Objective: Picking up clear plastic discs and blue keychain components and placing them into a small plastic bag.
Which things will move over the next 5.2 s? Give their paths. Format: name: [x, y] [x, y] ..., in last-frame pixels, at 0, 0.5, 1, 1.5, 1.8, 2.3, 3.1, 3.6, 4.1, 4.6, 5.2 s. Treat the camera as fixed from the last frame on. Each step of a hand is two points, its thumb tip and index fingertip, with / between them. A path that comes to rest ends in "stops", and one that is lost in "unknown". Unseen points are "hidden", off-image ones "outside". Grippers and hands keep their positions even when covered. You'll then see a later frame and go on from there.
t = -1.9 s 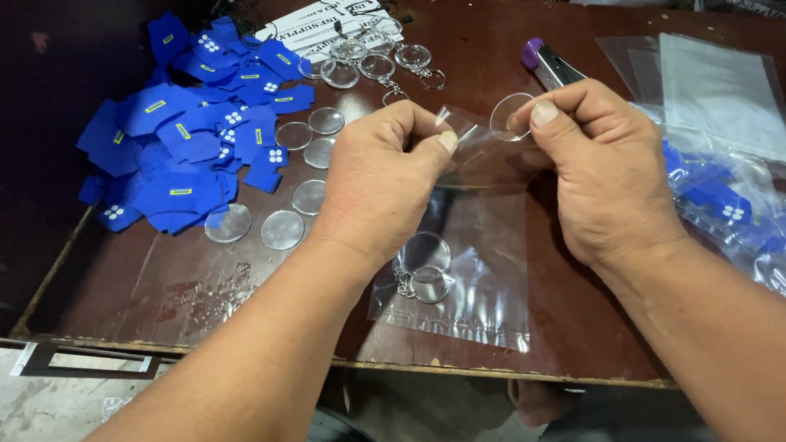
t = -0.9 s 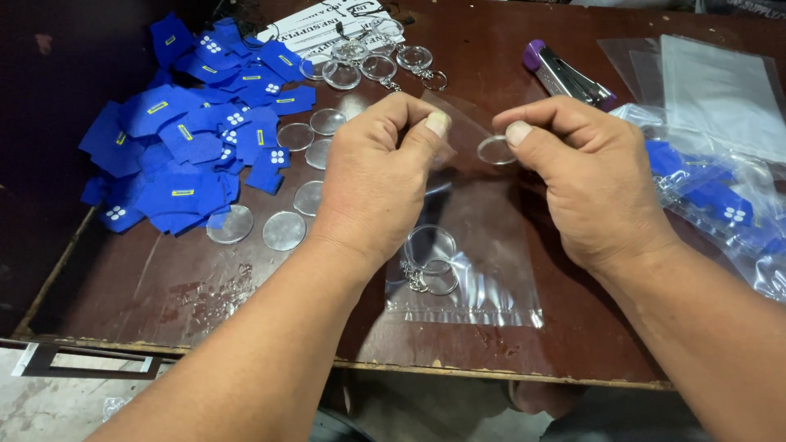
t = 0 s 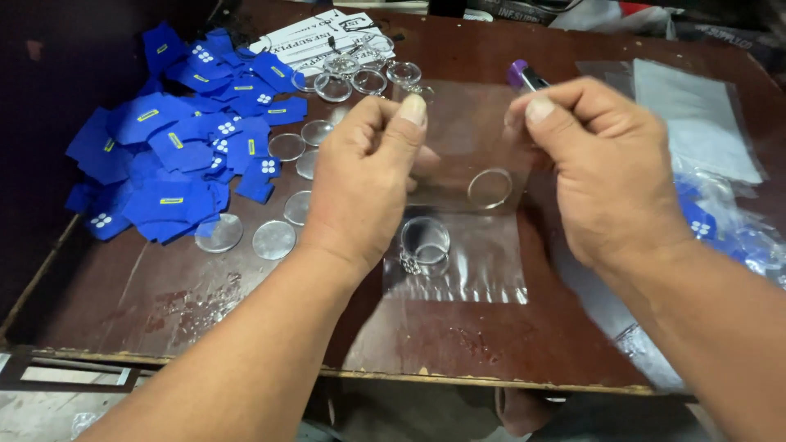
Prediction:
small clear plastic bag with keychain: [459, 196] [485, 127] [497, 151] [495, 174] [496, 180] [487, 190] [495, 199] [495, 199] [495, 199] [495, 199] [482, 209]
clear plastic disc: [490, 188] [496, 186] [488, 229] [489, 239] [486, 241] [489, 239] [493, 240] [493, 240] [493, 240] [493, 240] [465, 247]
blue shirt-shaped fabric piece: hidden hidden hidden hidden hidden hidden hidden hidden [278, 118] [517, 184] [509, 202]
left hand: [419, 107]/[419, 143] [450, 124]/[432, 135] [434, 159]/[431, 170] [439, 164]/[426, 124] [440, 171]/[444, 149] [291, 127]/[290, 108] [214, 124]/[204, 123] [220, 128]/[204, 120] [262, 123]/[270, 101] [493, 194]/[502, 183] [439, 175]/[437, 159]
right hand: [529, 109]/[516, 118] [578, 14]/[571, 32] [605, 68]/[542, 94] [527, 184]/[555, 110] [529, 186]/[533, 125] [527, 180]/[547, 122] [529, 169]/[507, 167] [511, 194]/[494, 167] [515, 186]/[499, 160] [515, 192]/[503, 166] [542, 172]/[527, 149]

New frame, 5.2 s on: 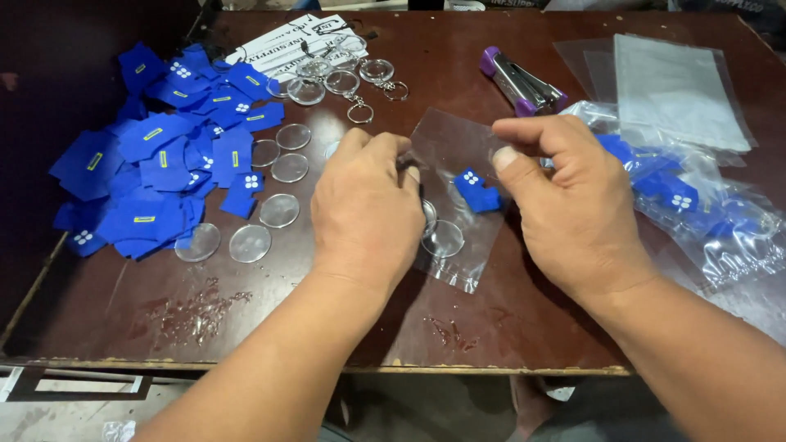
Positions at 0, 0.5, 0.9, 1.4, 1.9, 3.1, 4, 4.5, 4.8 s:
small clear plastic bag with keychain: [452, 199] [443, 198] [448, 196] [449, 199] [436, 188] [426, 186] [432, 196] [436, 202] [433, 208]
clear plastic disc: [443, 238] [444, 238] [447, 240] [443, 240] [443, 241] [447, 245] [452, 253] stops
blue shirt-shaped fabric piece: [476, 190] [473, 192] [472, 193] [471, 194] [476, 189] [484, 173] [509, 134] [511, 132] [525, 93]
left hand: [409, 168]/[408, 152] [412, 167]/[399, 161] [423, 167]/[400, 170] [403, 169]/[407, 153] [351, 170]/[361, 168] [392, 155]/[397, 134] [397, 152]/[398, 160] [397, 163]/[405, 156] [396, 162]/[410, 153]
right hand: [505, 157]/[491, 135] [462, 199]/[460, 181] [463, 200]/[460, 183] [463, 199]/[462, 183] [465, 200]/[461, 174] [484, 177]/[486, 160] [514, 154]/[513, 151] [526, 144]/[524, 146] [534, 117]/[534, 108]

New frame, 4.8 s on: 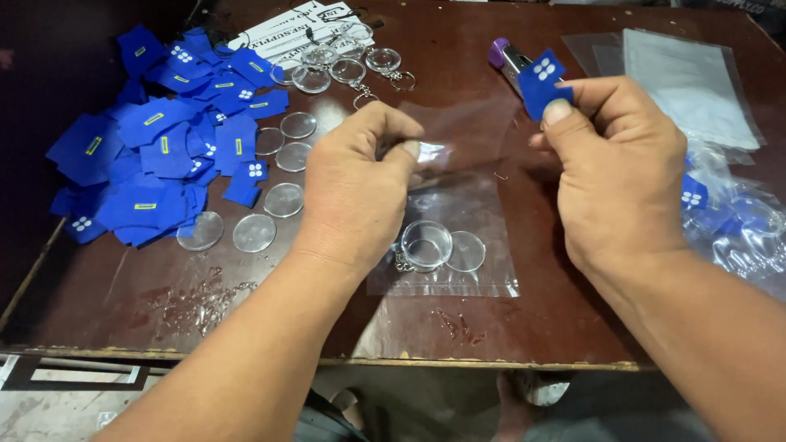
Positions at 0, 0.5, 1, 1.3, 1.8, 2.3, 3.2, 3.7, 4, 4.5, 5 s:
small clear plastic bag with keychain: [446, 199] [446, 194] [449, 202] [448, 210] [447, 207] [444, 214] [448, 218] stops
clear plastic disc: [464, 250] [466, 253] [470, 257] [468, 262] [467, 267] [470, 269] [467, 276] stops
blue shirt-shaped fabric piece: [543, 83] [529, 64] [521, 77] [501, 91] [496, 101] [495, 72] [494, 89] [484, 96] [471, 109] [480, 103] [492, 85]
left hand: [408, 152]/[422, 143] [407, 150]/[419, 138] [417, 150]/[424, 154] [414, 155]/[422, 160] [415, 145]/[425, 159] [423, 148]/[431, 160] [417, 152]/[428, 152] [418, 154]/[430, 152] [417, 149]/[426, 155] [414, 147]/[425, 146] [415, 148]/[422, 155]
right hand: [550, 108]/[551, 99] [537, 88]/[538, 84] [529, 98]/[532, 89] [510, 106]/[508, 98] [506, 116]/[506, 111] [502, 92]/[506, 88] [500, 103]/[508, 99] [494, 111]/[497, 103] [481, 126]/[483, 120] [492, 117]/[493, 112] [504, 99]/[504, 96]

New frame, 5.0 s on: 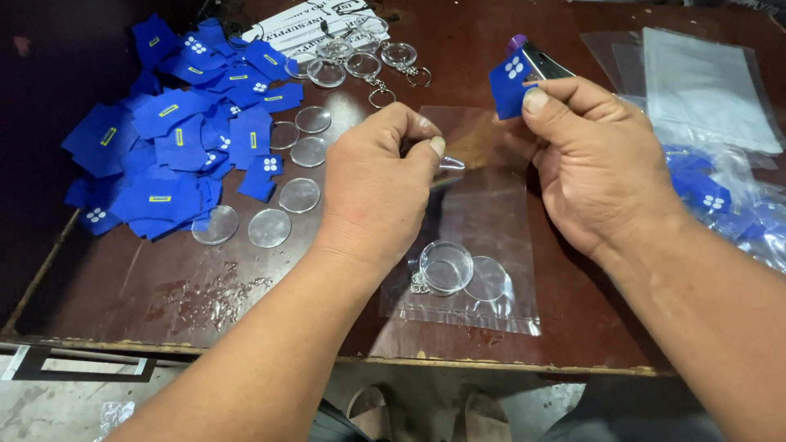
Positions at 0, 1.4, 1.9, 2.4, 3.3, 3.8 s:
blue shirt-shaped fabric piece: [512, 83] [492, 100] [491, 109] [484, 115] [487, 109] [500, 101]
right hand: [524, 97]/[524, 95] [506, 110]/[507, 114] [503, 114]/[502, 119] [496, 123]/[496, 120] [498, 124]/[499, 113] [501, 127]/[507, 110]

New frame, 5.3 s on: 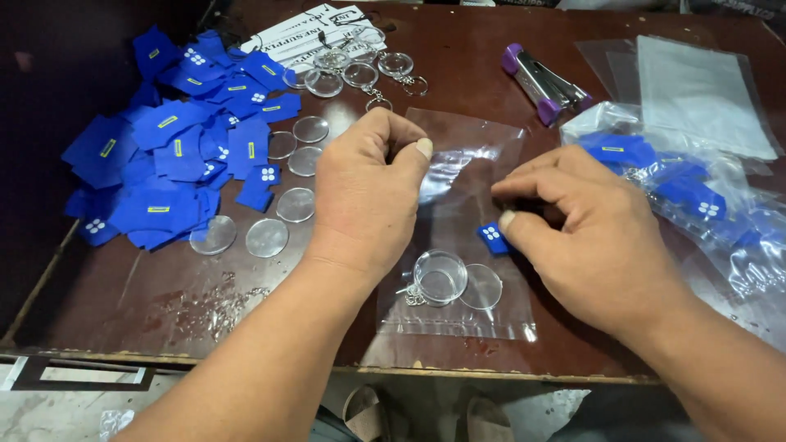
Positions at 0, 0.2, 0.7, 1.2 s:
clear plastic disc: [480, 286] [479, 285] [479, 285] [479, 259]
blue shirt-shaped fabric piece: [495, 237] [499, 236] [536, 199] [545, 207]
left hand: [417, 149]/[424, 158] [417, 149]/[426, 146] [417, 153]/[426, 142] [424, 147]/[432, 145]
right hand: [511, 216]/[493, 198] [512, 238]/[500, 225] [540, 211]/[525, 182] [533, 221]/[527, 206]

